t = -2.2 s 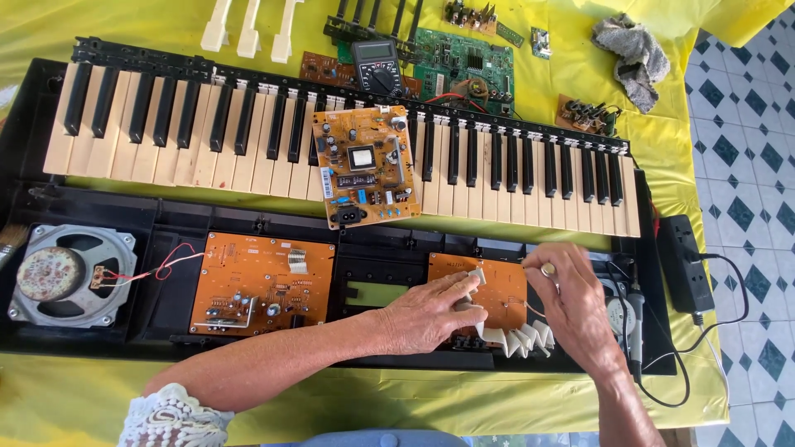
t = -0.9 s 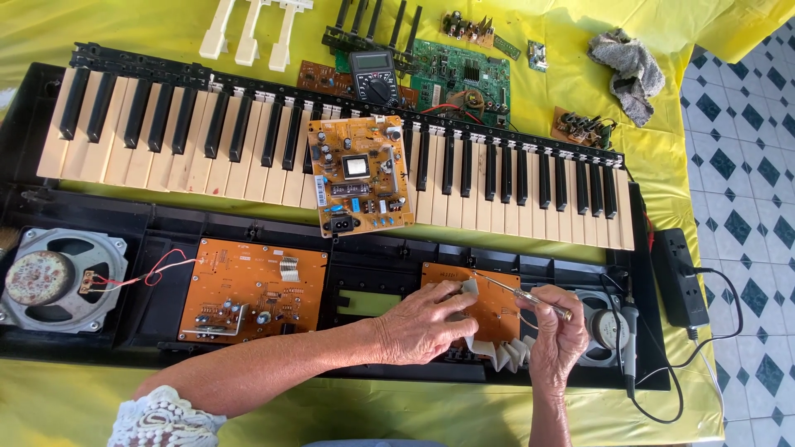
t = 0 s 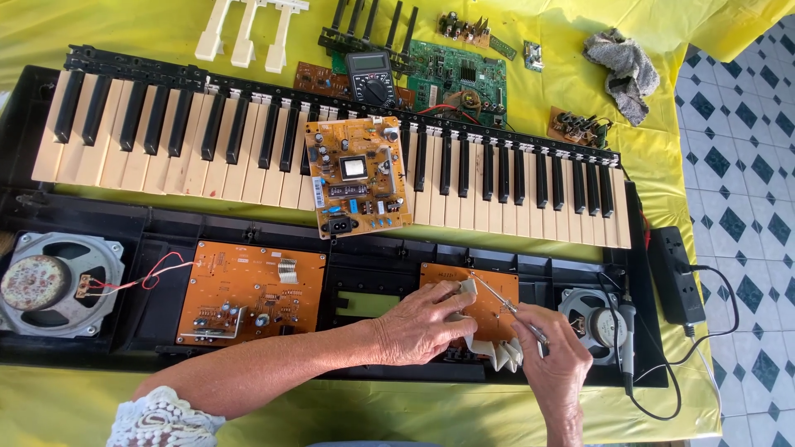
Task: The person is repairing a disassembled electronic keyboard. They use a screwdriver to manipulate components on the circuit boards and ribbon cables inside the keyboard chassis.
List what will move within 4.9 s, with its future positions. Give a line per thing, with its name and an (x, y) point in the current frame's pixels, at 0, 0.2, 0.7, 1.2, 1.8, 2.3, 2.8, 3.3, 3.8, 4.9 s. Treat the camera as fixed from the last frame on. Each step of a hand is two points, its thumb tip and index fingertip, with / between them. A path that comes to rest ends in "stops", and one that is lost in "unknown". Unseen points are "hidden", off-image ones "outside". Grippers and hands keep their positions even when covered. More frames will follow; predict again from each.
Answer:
slim metal screwdriver: (513, 310) (503, 304) (514, 304) (509, 306) (506, 302) (505, 305) (499, 301) (499, 298) (498, 294) (494, 292)
left hand: (450, 332)/(467, 329) (453, 334)/(466, 330) (450, 333)/(467, 330) (449, 334)/(467, 330) (462, 272)/(473, 270) (481, 271)/(475, 270) (466, 281)/(481, 270) (469, 272)/(470, 273) (477, 271)/(469, 267) (473, 265)/(483, 270)
right hand: (514, 320)/(520, 313) (514, 322)/(512, 304) (520, 318)/(522, 306) (515, 321)/(519, 304) (517, 320)/(515, 304) (518, 318)/(516, 311) (505, 311)/(520, 300) (523, 302)/(520, 330) (522, 308)/(519, 309) (546, 313)/(515, 309)

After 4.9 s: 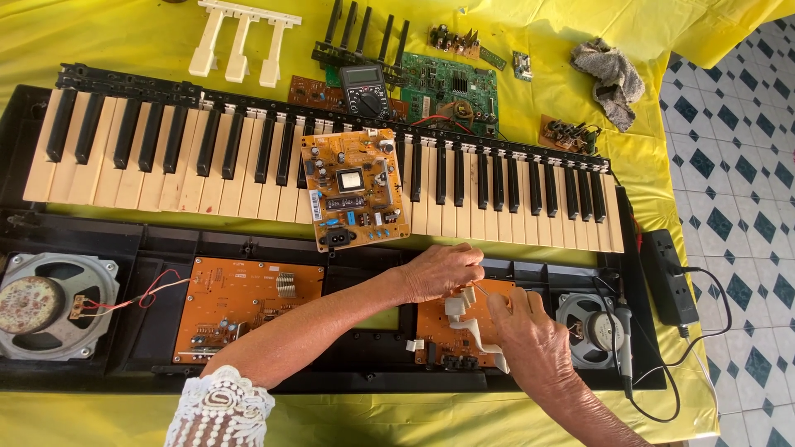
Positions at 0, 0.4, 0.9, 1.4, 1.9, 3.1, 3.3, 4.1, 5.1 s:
slim metal screwdriver: (488, 297) (488, 293) (499, 297) (496, 296) (494, 294) (481, 288) (479, 287) (504, 291) (491, 295)
left hand: (467, 271)/(477, 275) (464, 277)/(475, 275) (459, 279)/(472, 275) (460, 279)/(478, 273) (474, 285)/(464, 277) (465, 278)/(475, 276) (463, 275)/(462, 282) (462, 273)/(463, 278) (472, 282)/(456, 287)
right hand: (540, 316)/(509, 314) (508, 297)/(510, 303) (505, 307)/(518, 308) (503, 300)/(516, 311) (512, 298)/(515, 311) (512, 309)/(496, 285) (525, 302)/(503, 307) (517, 293)/(527, 311) (510, 295)/(515, 312)

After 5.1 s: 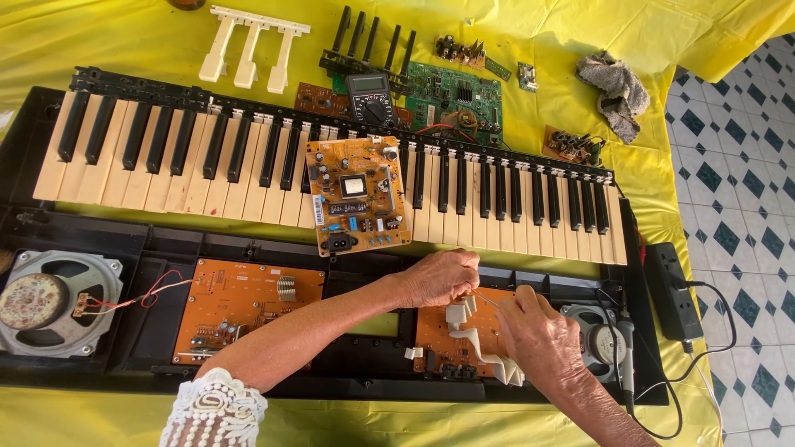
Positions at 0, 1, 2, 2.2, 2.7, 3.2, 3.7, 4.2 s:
left hand: (473, 290)/(457, 295) (485, 292)/(470, 290) (480, 279)/(454, 290) (467, 279)/(474, 283) (462, 278)/(472, 280) (461, 289)/(479, 281) stops
right hand: (511, 304)/(516, 321) (527, 299)/(510, 325) (514, 308)/(498, 312) (509, 308)/(501, 316) (500, 307)/(512, 313) (498, 307)/(510, 314) (505, 306)/(512, 316) (498, 309)/(508, 312)

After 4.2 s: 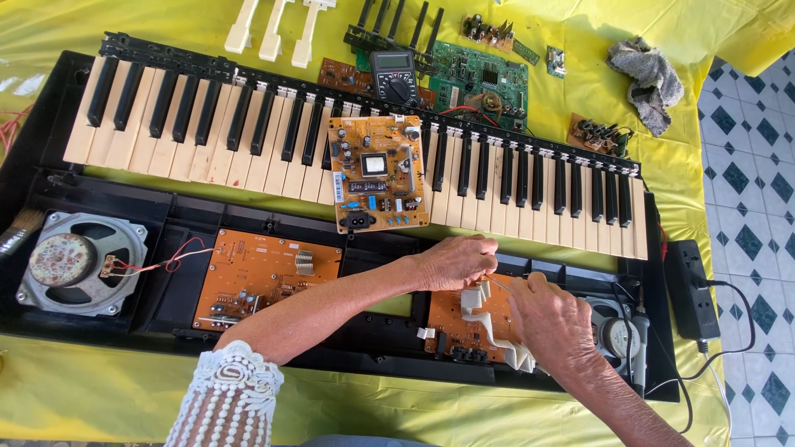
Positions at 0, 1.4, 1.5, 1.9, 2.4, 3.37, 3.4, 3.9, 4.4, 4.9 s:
slim metal screwdriver: (502, 286) (500, 253) (499, 254) hidden hidden (527, 261) (531, 259) (516, 269) (503, 267) (515, 267)
left hand: (478, 272)/(490, 269) (492, 270)/(484, 276) (493, 275)/(480, 276) (495, 270)/(482, 274) (496, 273)/(489, 279) (478, 259)/(487, 253) (477, 255)/(486, 250) (459, 274)/(456, 274) (451, 287)/(441, 288) (451, 265)/(452, 267)
right hand: (513, 296)/(523, 299) (525, 280)/(520, 282) (520, 283)/(514, 285) (519, 270)/(516, 270) (519, 272)/(519, 275) (548, 278)/(557, 265) (547, 282)/(555, 264) (535, 270)/(530, 262) (531, 271)/(537, 270) (533, 270)/(536, 260)

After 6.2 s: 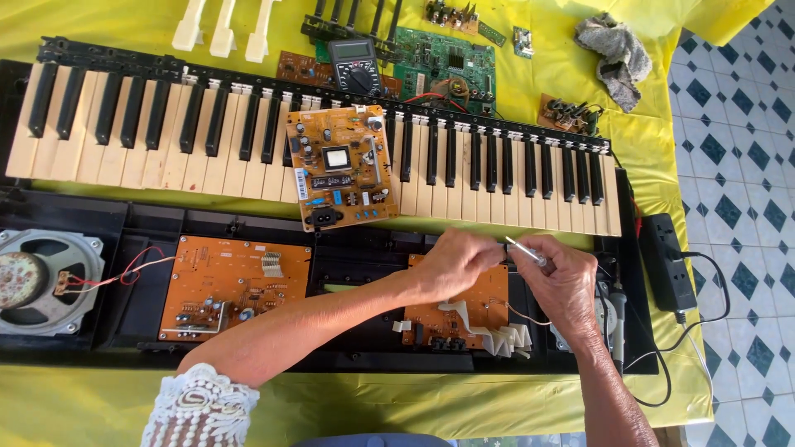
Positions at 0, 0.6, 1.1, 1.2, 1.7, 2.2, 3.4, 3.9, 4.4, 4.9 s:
slim metal screwdriver: (527, 252) (515, 259) (504, 258) (501, 258) (499, 265) (503, 264) (517, 246) (513, 251) (525, 251) (526, 248)
left hand: (496, 257)/(499, 263) (470, 305)/(458, 293) (469, 306)/(457, 294) (468, 306)/(458, 292) (469, 307)/(462, 291) (470, 307)/(462, 289) (473, 306)/(462, 290) (471, 308)/(463, 290) (470, 307)/(465, 287) (470, 300)/(463, 288)
right hand: (514, 248)/(517, 247) (511, 267)/(514, 263) (507, 269)/(514, 264) (506, 268)/(513, 264) (511, 269)/(507, 264) (510, 267)/(510, 261) (505, 264)/(513, 261) (506, 265)/(521, 266) stops

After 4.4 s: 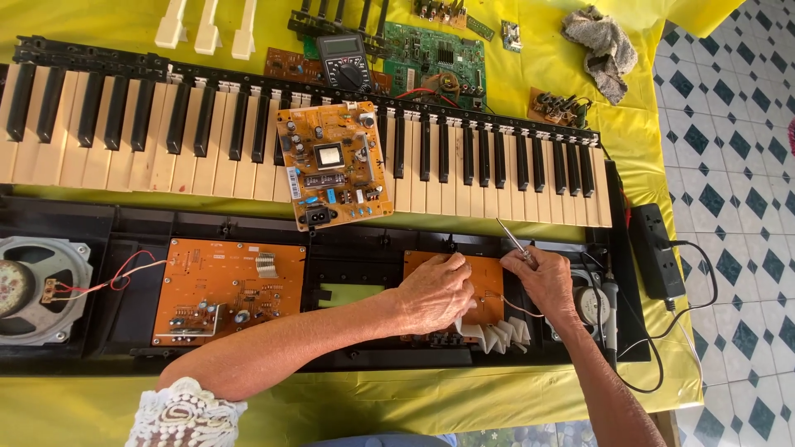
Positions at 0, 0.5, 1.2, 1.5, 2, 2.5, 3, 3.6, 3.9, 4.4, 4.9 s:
slim metal screwdriver: (518, 246) (519, 243) (591, 294) (576, 302) (557, 285) stops
left hand: (465, 303)/(459, 284) (465, 296)/(457, 284) (491, 259)/(491, 270) (487, 251)/(487, 269) (495, 253)/(496, 264) (490, 258)/(497, 265) (489, 260)/(497, 264) (488, 256)/(493, 265) (488, 254)/(488, 267) (488, 254)/(488, 266) (497, 257)/(497, 263)
right hand: (501, 260)/(507, 260) (505, 258)/(511, 259) (597, 307)/(593, 298) (590, 301)/(579, 298) (583, 284)/(566, 284) (568, 287)/(556, 282) (569, 290)/(559, 286) (565, 294)/(554, 288) (566, 293)/(556, 288) (566, 284)/(560, 281) (552, 293)/(565, 285)

